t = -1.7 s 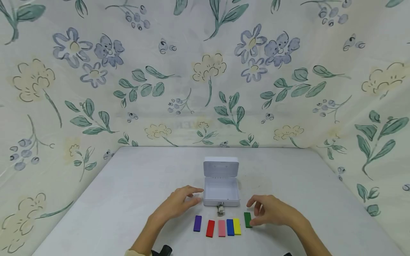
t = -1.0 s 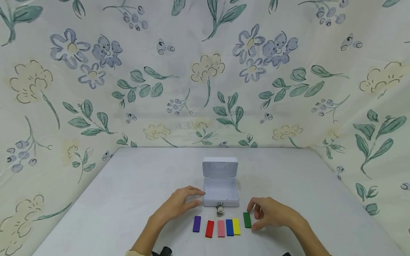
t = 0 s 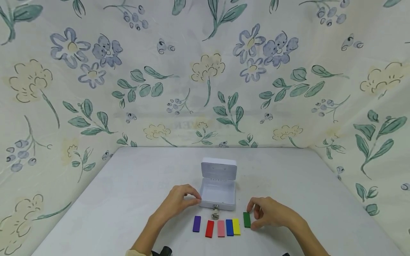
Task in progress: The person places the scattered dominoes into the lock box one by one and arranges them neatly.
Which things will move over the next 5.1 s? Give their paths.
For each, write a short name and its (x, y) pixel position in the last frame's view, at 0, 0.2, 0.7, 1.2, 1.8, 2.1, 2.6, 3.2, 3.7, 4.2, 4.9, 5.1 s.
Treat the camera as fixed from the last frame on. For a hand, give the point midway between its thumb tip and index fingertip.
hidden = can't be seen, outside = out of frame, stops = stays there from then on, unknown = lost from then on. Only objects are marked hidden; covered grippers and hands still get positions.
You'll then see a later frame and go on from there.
green domino: (247, 220) (247, 220) (247, 219) (246, 219) (247, 217) (247, 214) (244, 205) (240, 202) (238, 191) (226, 187) (214, 186) (212, 187)
left hand: (196, 201) (198, 199) (199, 194) stops
right hand: (245, 221) (245, 221) (244, 220) (244, 220) (243, 219) (243, 216) (240, 207) (237, 202) (235, 192) (223, 189) (211, 188) (209, 188)

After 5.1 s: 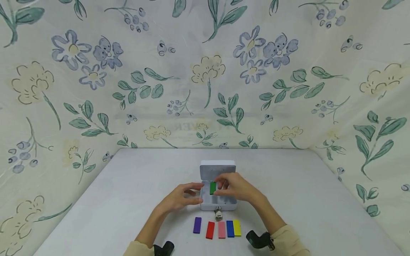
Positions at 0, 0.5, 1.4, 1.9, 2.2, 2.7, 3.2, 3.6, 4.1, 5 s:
green domino: (213, 188) (207, 192) (204, 194) stops
right hand: (210, 189) (204, 192) (202, 195) (201, 196) (201, 196) (201, 197) (201, 198) (202, 194) (211, 192) (231, 215)

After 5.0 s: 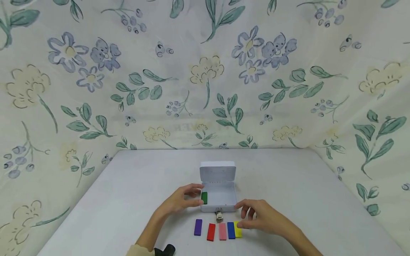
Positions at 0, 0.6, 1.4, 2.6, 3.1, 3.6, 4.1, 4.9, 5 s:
yellow domino: (238, 230) (238, 230) (238, 229) (238, 229) (238, 228) (238, 224) (239, 218) (235, 200) (233, 198)
right hand: (231, 217) (232, 228) (232, 232) (232, 231) (231, 230) (232, 226) (232, 219) (230, 202) (228, 201)

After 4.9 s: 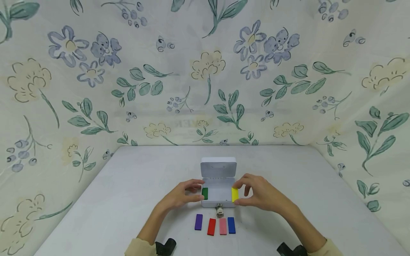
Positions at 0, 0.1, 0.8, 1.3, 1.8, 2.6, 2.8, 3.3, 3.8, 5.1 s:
yellow domino: (235, 195) (234, 193) (221, 187) (219, 186) (218, 186) (215, 189) (214, 189) (213, 190) (212, 191) (210, 192)
right hand: (230, 198) (229, 196) (216, 189) (213, 188) (212, 188) (209, 191) (208, 191) (207, 191) (207, 193) (204, 195)

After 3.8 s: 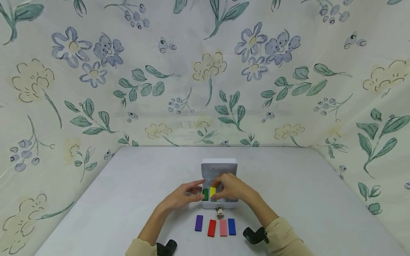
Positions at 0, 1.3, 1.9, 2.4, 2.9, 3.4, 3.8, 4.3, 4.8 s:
right hand: (207, 194) (205, 196) (205, 195) (204, 195) (205, 195) (207, 192) (209, 193) (213, 195) (216, 199)

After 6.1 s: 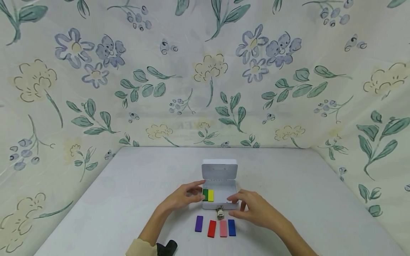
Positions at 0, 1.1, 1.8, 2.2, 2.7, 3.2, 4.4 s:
right hand: (224, 208) (225, 218) (222, 225) (222, 226) stops

